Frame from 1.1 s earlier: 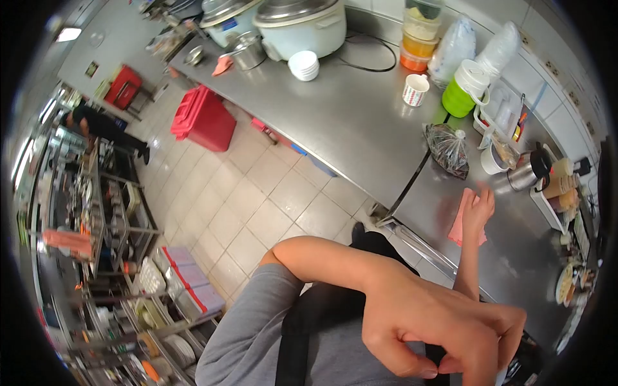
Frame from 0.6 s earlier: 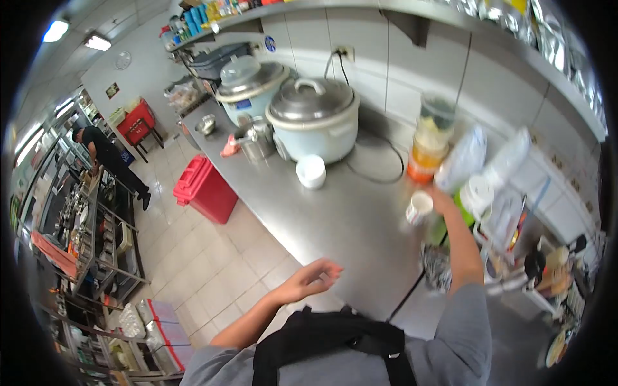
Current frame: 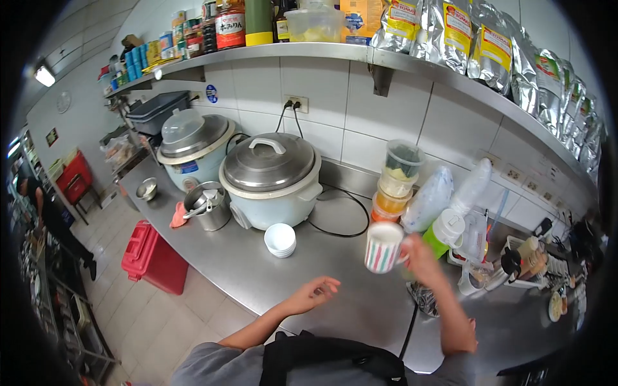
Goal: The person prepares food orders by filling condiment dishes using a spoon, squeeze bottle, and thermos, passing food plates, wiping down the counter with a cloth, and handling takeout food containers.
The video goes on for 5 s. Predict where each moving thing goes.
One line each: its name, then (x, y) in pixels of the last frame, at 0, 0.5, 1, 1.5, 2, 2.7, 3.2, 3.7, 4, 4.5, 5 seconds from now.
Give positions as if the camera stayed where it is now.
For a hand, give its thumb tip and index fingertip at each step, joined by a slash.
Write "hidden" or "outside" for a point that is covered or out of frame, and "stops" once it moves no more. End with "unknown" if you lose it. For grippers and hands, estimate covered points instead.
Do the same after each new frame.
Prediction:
white mug with colored stripes: (383, 248) (371, 21) hidden hidden hidden hidden hidden hidden hidden hidden hidden
stack of clear plastic food tubs: (398, 179) (398, 179) (398, 179) (398, 179) (397, 176) (359, 177) (352, 191) stops
round clear tub of orange roe: (383, 215) (383, 215) (383, 215) (383, 215) (383, 215) (383, 215) (386, 205) (379, 254) (368, 302) (374, 313) (371, 312)
clear plastic bag of dark seaweed: (423, 297) (423, 297) (423, 297) (423, 297) (423, 297) (423, 297) (423, 297) (423, 297) (439, 297) (392, 273) (331, 240)
left hand: (329, 298)/(338, 284) (272, 288)/(282, 281) (275, 283)/(282, 279) (338, 271)/(346, 267) (379, 157)/(378, 169) (340, 161)/(356, 165) (328, 187)/(330, 195) (365, 257)/(356, 242) (365, 304)/(360, 283) (361, 336)/(359, 300) (361, 327)/(364, 312)
right hand: (407, 247)/(404, 246) (375, 3)/(383, 4) (354, 27)/(376, 15) (408, 200)/(407, 204) (406, 195)/(407, 192) (372, 195)/(372, 189) (382, 211)/(385, 209) (379, 272)/(376, 263) (419, 292)/(427, 283) (405, 260)/(408, 257) (390, 307)/(394, 310)

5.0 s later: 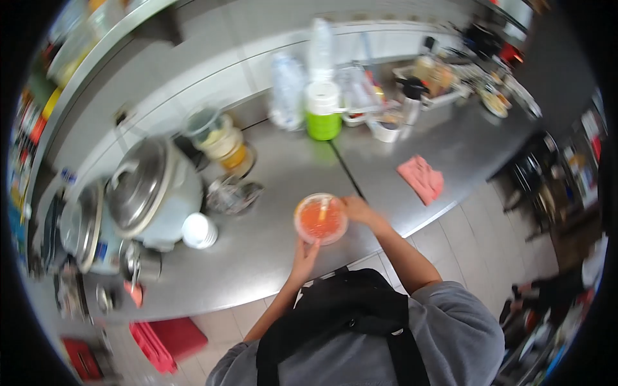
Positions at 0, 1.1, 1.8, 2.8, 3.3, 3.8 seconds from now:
round clear tub of orange roe: (321, 219) (460, 181) (481, 153) (487, 131) stops
left hand: (319, 242)/(310, 228) (471, 192)/(458, 173) (495, 165)/(490, 139) (502, 141)/(500, 130) (509, 136)/(504, 125) (502, 137)/(499, 125)
right hand: (329, 204)/(337, 202) (481, 184)/(477, 181) (494, 156)/(495, 151) (503, 139)/(498, 121) stops

